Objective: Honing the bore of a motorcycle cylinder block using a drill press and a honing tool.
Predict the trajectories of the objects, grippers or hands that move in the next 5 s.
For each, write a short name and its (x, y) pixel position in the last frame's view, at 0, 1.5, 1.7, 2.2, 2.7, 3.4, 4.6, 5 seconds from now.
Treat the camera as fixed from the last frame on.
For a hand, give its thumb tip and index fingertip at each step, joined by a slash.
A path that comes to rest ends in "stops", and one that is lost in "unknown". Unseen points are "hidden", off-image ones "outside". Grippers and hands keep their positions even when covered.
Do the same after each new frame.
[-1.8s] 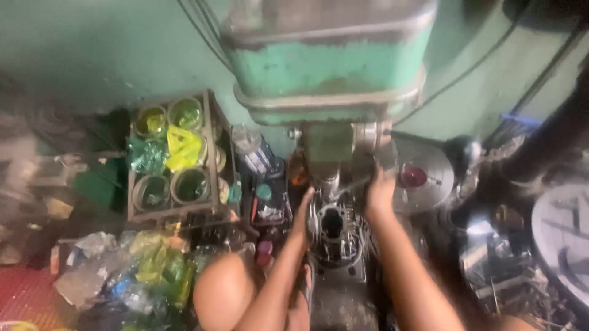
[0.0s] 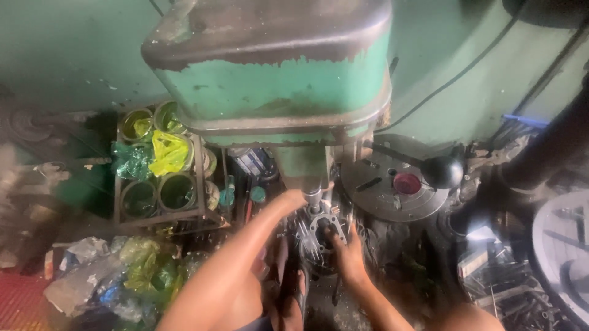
left hand: (316, 198)/(307, 203) (334, 190)/(321, 194) (330, 191)/(320, 195) (334, 188)/(325, 193) (334, 186)/(329, 192) (323, 175)/(334, 197) (330, 177)/(334, 196) (332, 179)/(334, 196)
right hand: (328, 228)/(333, 217) (329, 232)/(346, 219) (331, 231)/(336, 217) (329, 229)/(347, 219) (330, 233)/(343, 219) (333, 232)/(352, 220) stops

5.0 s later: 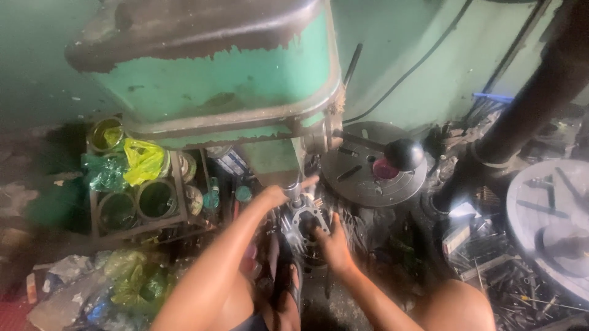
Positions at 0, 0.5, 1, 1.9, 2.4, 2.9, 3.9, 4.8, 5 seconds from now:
finned metal motorcycle cylinder block: (306, 225) (306, 226) (307, 225) (307, 224) (307, 225) (304, 224) (295, 222) (303, 223) (303, 221)
left hand: (311, 171)/(316, 189) (315, 173)/(315, 188) (317, 176)/(315, 187) (321, 182)/(313, 186) (318, 182)/(311, 189) (318, 172)/(313, 177) (327, 185)/(325, 193) (298, 196)/(306, 183) (301, 196)/(310, 183)
right hand: (312, 225)/(331, 210) (317, 229)/(335, 211) (316, 226)/(325, 210) (312, 233)/(317, 213) (310, 228)/(316, 208) (306, 225)/(322, 210) (295, 240)/(319, 216) (315, 225)/(321, 214) (312, 225)/(318, 214)

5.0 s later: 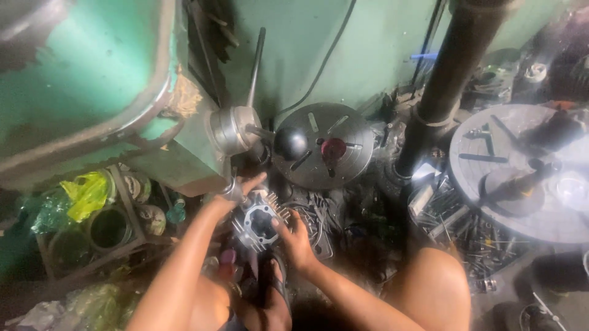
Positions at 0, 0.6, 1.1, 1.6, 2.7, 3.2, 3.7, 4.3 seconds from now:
left hand: (257, 195)/(265, 179) (269, 180)/(264, 185) (271, 179)/(262, 185) (273, 174)/(269, 183) (266, 173)/(262, 183) (267, 180)/(266, 190) (262, 168)/(265, 180) (268, 179)/(262, 182)
right hand: (264, 224)/(274, 210) (277, 230)/(286, 218) (276, 227)/(294, 215) (278, 228)/(286, 218) (268, 226)/(291, 213) (271, 222)/(293, 210) (268, 223)/(294, 211) (264, 223)/(289, 211)

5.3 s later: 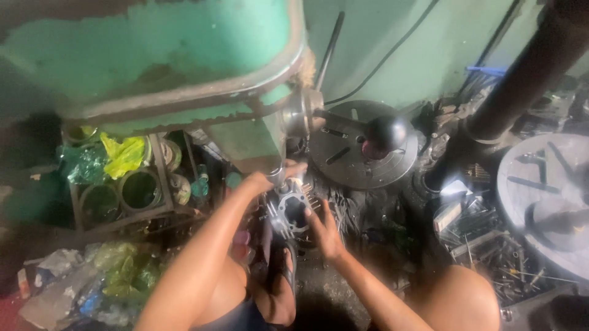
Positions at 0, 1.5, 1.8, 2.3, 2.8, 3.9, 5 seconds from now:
left hand: (311, 170)/(304, 175) (304, 167)/(301, 172) (306, 169)/(302, 172) (310, 169)/(304, 174) (306, 169)/(298, 175) (297, 174)/(295, 173) (301, 168)/(289, 176)
right hand: (303, 209)/(324, 200) (298, 206)/(319, 198) (303, 210)/(324, 201) (301, 208)/(322, 200) (298, 210)/(311, 199) (306, 210)/(310, 200) (303, 204)/(323, 197)

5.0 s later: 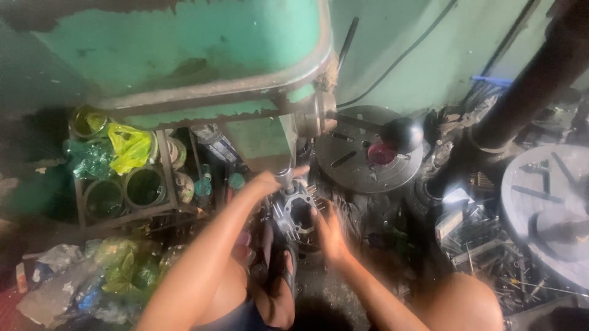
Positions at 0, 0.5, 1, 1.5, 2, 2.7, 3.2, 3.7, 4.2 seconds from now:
left hand: (308, 171)/(295, 179) (310, 174)/(296, 182) (304, 180)/(291, 184) (300, 185)/(289, 186) (292, 187)/(284, 188) unknown

